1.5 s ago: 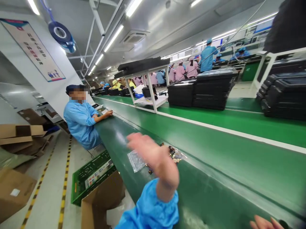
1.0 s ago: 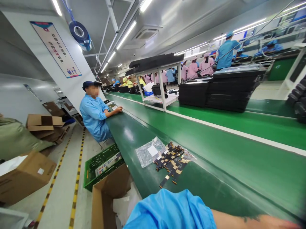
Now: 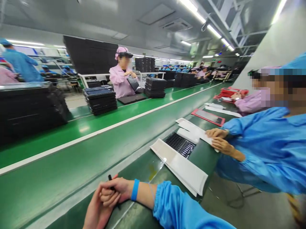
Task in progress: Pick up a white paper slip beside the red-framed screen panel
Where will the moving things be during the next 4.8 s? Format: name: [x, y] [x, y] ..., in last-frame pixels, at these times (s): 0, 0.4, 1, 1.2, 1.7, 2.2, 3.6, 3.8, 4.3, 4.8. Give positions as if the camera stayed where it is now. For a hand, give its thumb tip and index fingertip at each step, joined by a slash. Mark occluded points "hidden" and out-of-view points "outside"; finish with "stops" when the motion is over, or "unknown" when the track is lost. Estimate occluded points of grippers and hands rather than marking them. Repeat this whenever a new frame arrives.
right hand: [99, 186]/[111, 190] [98, 186]/[108, 195] [102, 182]/[106, 196] [102, 181]/[105, 196] [102, 182]/[106, 196] [101, 182]/[106, 197] [103, 181]/[107, 196] [102, 181]/[107, 196] [101, 182]/[107, 198] [101, 182]/[105, 198]

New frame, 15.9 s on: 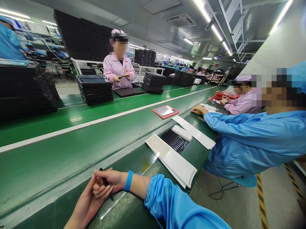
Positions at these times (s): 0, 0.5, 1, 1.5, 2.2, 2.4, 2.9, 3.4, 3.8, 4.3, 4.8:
left hand: [100, 178]/[104, 167] [101, 177]/[103, 167] [101, 177]/[106, 167] [102, 177]/[103, 176] [101, 177]/[106, 168] stops

